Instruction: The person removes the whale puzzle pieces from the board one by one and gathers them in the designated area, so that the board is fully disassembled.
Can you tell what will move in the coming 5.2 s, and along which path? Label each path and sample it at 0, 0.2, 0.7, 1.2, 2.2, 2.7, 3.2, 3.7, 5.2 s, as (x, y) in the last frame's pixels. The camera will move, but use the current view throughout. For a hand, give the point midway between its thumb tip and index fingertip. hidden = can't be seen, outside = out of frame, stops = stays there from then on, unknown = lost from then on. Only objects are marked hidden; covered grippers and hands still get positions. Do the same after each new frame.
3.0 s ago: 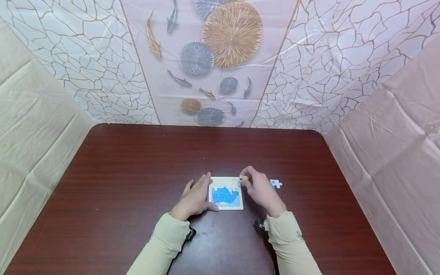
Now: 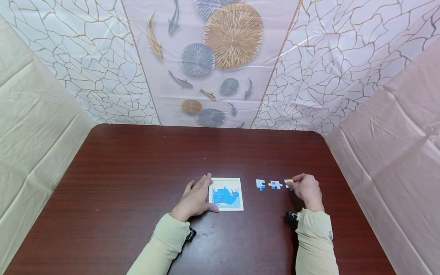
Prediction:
right hand: (294, 182) (294, 182) (294, 183) (292, 183) (285, 175) (257, 177) (231, 188) (221, 194) (223, 191)

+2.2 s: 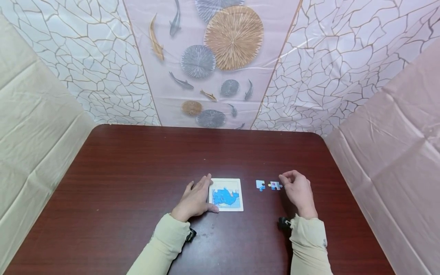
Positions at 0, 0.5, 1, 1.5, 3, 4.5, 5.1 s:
right hand: (285, 176) (257, 178) (231, 189) (221, 194) (223, 191) (223, 193) (228, 193)

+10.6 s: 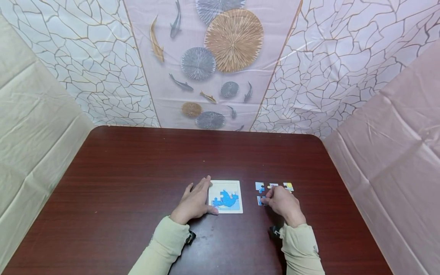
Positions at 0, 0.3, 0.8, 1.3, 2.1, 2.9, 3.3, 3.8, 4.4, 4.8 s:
right hand: (268, 201) (267, 200) (266, 198) (251, 190) (229, 192) stops

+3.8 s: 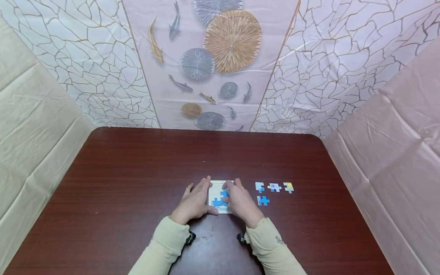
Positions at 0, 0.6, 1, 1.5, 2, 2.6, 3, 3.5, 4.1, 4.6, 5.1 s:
blue whale-body puzzle piece: (224, 195) (225, 194) (225, 194) (225, 194) (225, 193) (224, 194) (225, 194) (225, 194) (227, 191) (242, 187) (282, 191)
right hand: (231, 195) (231, 193) (230, 194) (229, 193) (228, 192) (227, 193) (227, 193) (228, 193) (229, 191) (244, 186) (285, 192)

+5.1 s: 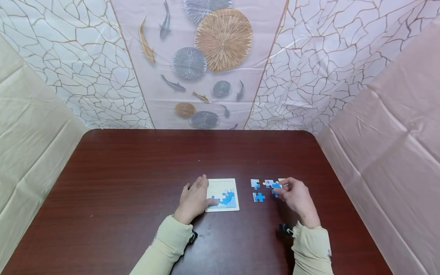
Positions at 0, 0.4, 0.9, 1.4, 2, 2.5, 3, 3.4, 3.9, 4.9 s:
blue whale-body puzzle piece: (276, 187) (274, 195) stops
right hand: (280, 188) (279, 193) (277, 194) (277, 194) (277, 194) (276, 195) (273, 194) (253, 186) (231, 191) (233, 194)

